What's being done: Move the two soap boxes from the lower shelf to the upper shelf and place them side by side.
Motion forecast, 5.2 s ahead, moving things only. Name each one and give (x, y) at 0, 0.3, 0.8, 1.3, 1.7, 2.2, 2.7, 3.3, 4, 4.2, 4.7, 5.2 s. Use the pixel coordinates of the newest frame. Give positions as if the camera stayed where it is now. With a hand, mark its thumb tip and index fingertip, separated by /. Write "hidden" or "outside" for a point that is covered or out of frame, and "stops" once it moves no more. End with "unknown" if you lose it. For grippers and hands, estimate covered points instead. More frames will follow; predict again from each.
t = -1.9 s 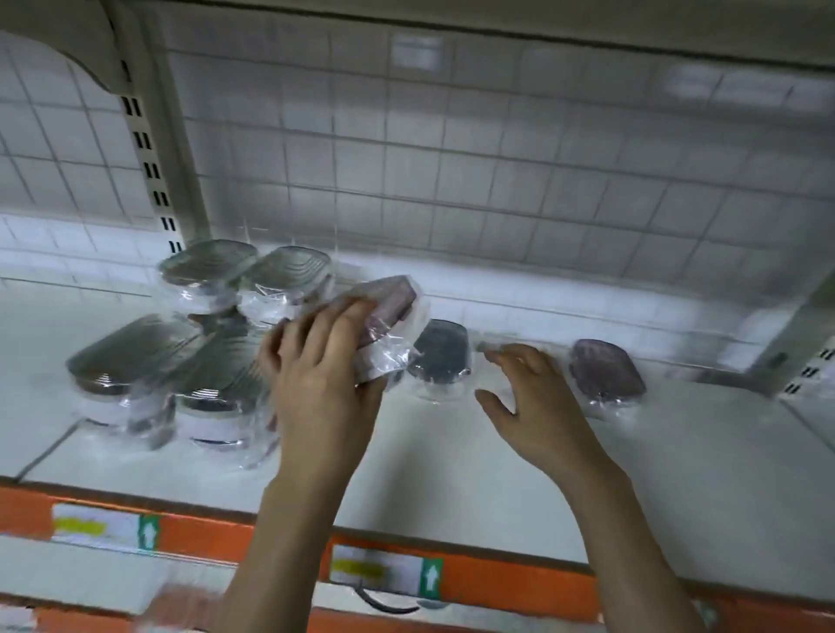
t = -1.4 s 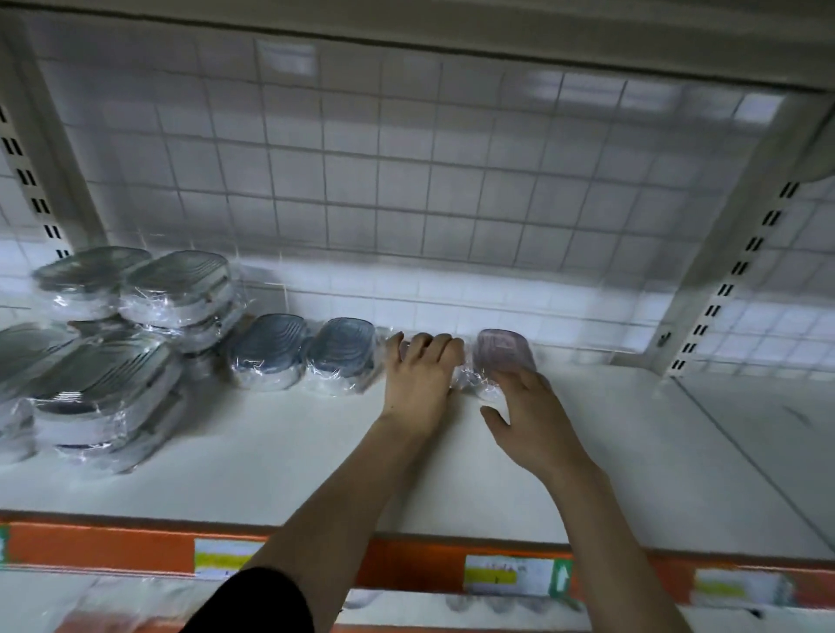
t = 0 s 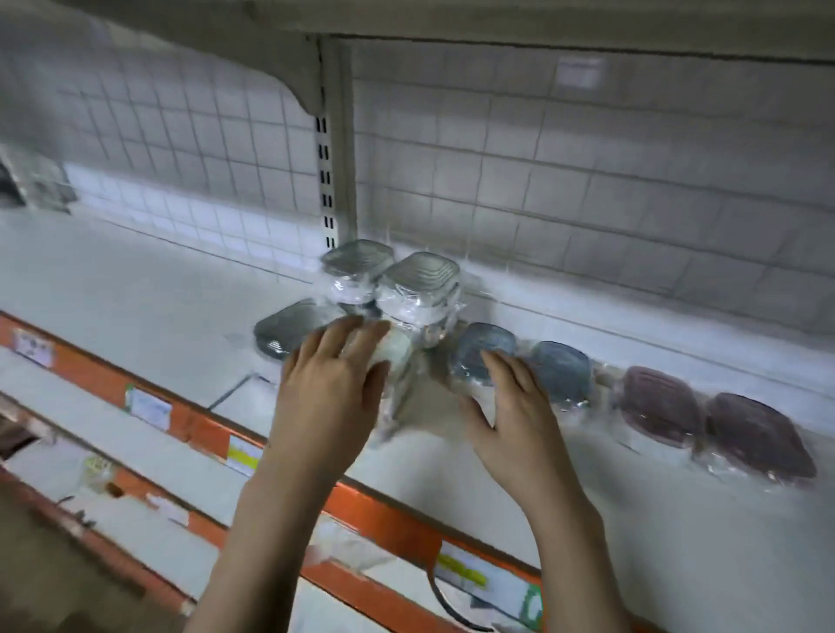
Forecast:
left hand: (379, 362)/(379, 326) (61, 377)/(63, 344) outside outside outside outside outside outside outside outside outside outside
right hand: (463, 389)/(480, 340) (180, 347)/(211, 322) outside outside outside outside outside outside outside outside outside outside

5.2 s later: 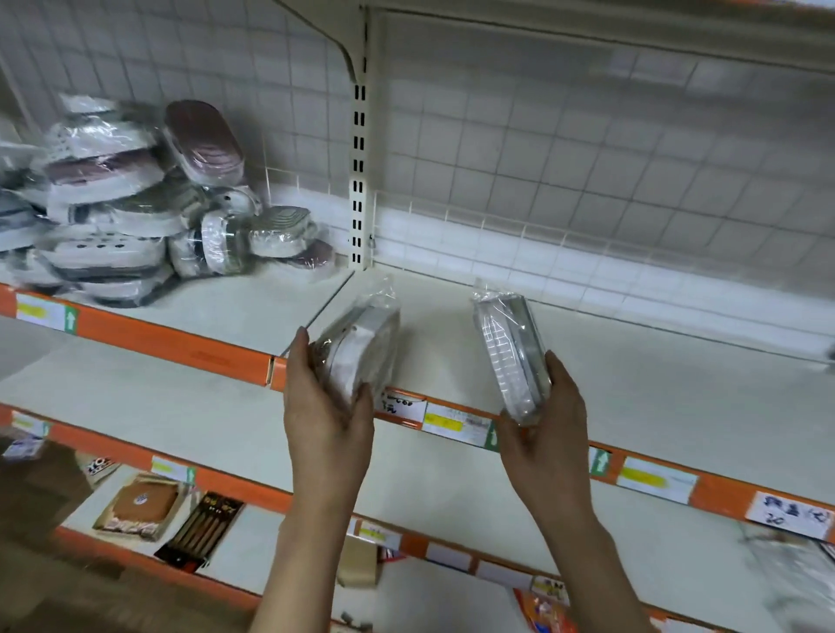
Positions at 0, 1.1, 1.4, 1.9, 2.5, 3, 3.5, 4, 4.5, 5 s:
green-lidded soap box in plastic wrap: (357, 350) (745, 415) (808, 423) outside outside outside outside outside hidden hidden
green-lidded soap box in plastic wrap: (511, 355) outside outside outside outside outside outside outside hidden hidden
left hand: (361, 387)/(303, 328) (746, 473)/(807, 410) (819, 481)/outside outside outside outside outside outside (601, 523)/(573, 502) (375, 478)/(354, 455)
right hand: (504, 413)/(547, 356) outside outside outside outside outside outside outside (671, 471)/(660, 436) (450, 407)/(437, 378)

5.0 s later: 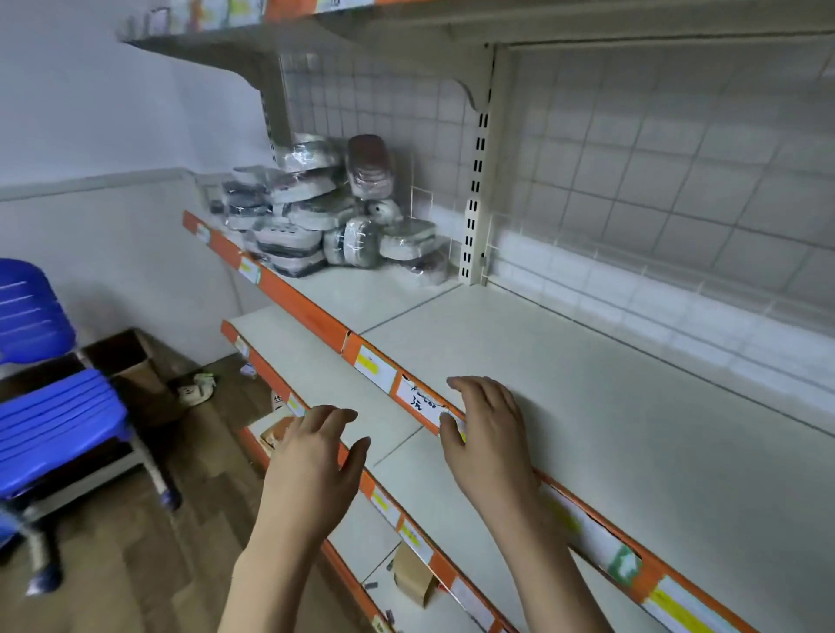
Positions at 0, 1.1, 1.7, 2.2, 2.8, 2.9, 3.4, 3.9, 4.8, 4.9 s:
green-lidded soap box in plastic wrap: (360, 243) (360, 243) (364, 240) (361, 235) (367, 224) (374, 233) (417, 317) (451, 347) outside outside
green-lidded soap box in plastic wrap: (407, 239) (407, 239) (404, 234) (413, 241) (447, 267) (462, 280) (532, 380) (554, 401) outside outside
left hand: (362, 449)/(354, 422) (348, 263)/(363, 226) (367, 249)/(379, 238) (364, 241)/(372, 228) (366, 258)/(355, 215) (380, 258)/(361, 225) (438, 348)/(427, 312) (463, 414)/(451, 339) outside outside
right hand: (451, 416)/(450, 385) (406, 265)/(417, 242) (399, 261)/(403, 219) (416, 270)/(416, 236) (444, 304)/(453, 263) (461, 319)/(472, 274) (528, 414)/(563, 372) (552, 447)/(582, 391) outside outside

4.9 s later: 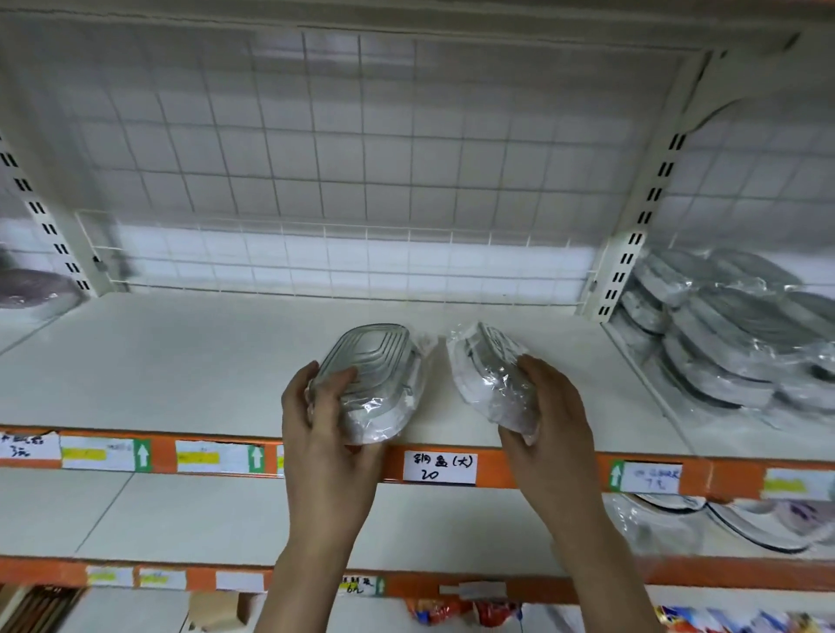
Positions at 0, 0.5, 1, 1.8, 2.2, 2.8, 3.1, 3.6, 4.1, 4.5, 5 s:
green-lidded soap box in plastic wrap: (369, 380) (395, 362) (582, 303) (720, 251) (708, 250) (703, 253) (703, 253) hidden hidden hidden hidden
green-lidded soap box in plastic wrap: (493, 376) (507, 360) (731, 285) (799, 251) (788, 253) (790, 257) (790, 257) hidden hidden hidden hidden
left hand: (373, 431)/(358, 368) (401, 407)/(382, 349) (597, 347)/(574, 287) (740, 274)/(718, 223) (733, 273)/(703, 247) (682, 289)/(651, 254) (509, 387)/(485, 359) (133, 489)/(108, 461) outside outside outside
right hand: (502, 416)/(521, 359) (520, 399)/(535, 343) (739, 327)/(756, 260) (805, 270)/(801, 222) (787, 265)/(778, 241) (747, 269)/(736, 229) (570, 348)/(560, 307) (260, 433)/(260, 393) (4, 438)/(3, 401) outside outside

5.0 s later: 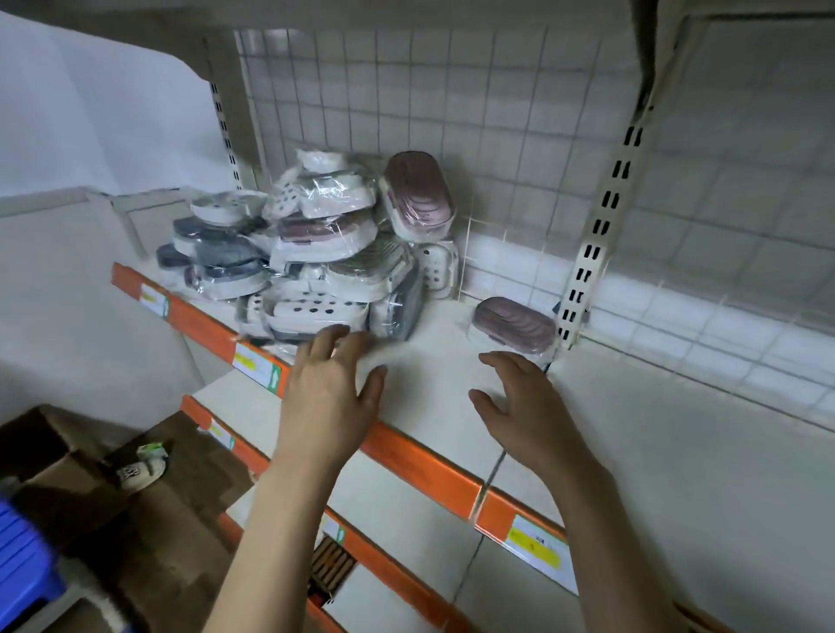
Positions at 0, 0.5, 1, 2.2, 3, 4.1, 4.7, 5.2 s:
green-lidded soap box in plastic wrap: (335, 193) (335, 193) (339, 191) (341, 193) (424, 269) (785, 583) outside outside
purple-lidded soap box in plastic wrap: (514, 329) (514, 329) (500, 322) (512, 331) (541, 372) outside outside hidden
left hand: (379, 367)/(364, 348) (352, 236)/(355, 219) (363, 213)/(359, 162) (360, 217)/(354, 177) (441, 314)/(431, 258) outside outside unknown
right hand: (474, 388)/(478, 352) (448, 330)/(465, 308) (467, 321)/(474, 310) (492, 351)/(512, 299) (503, 383)/(543, 351) outside outside unknown

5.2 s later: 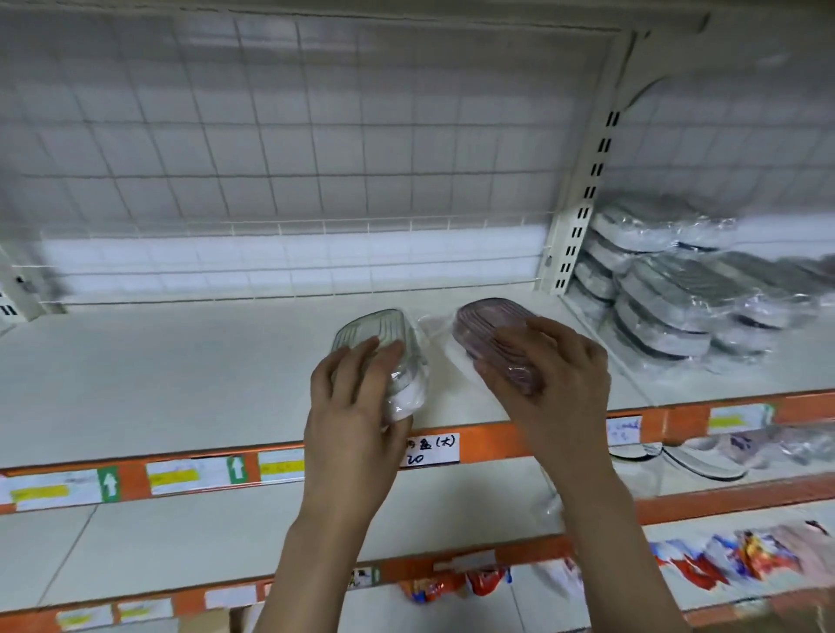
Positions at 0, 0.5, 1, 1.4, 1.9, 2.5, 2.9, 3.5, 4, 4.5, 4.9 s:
green-lidded soap box in plastic wrap: (382, 360) (448, 311) (602, 286) (685, 257) (673, 261) (695, 255) (697, 262) (697, 262) (697, 262) (697, 262) hidden
purple-lidded soap box in plastic wrap: (500, 341) (631, 286) outside outside outside outside outside outside outside hidden hidden
left hand: (400, 412)/(395, 344) (482, 354)/(473, 293) (676, 322)/(663, 263) (734, 306)/(772, 240) (754, 291)/(730, 249) (828, 264)/(808, 236) outside outside outside/(815, 337) (631, 453)/(609, 434) (417, 621)/(358, 606)
right hand: (481, 359)/(496, 334) (595, 305)/(613, 282) (781, 281)/(788, 260) outside (822, 272)/(826, 255) outside outside outside outside (693, 357)/(653, 343) (462, 474)/(436, 451)

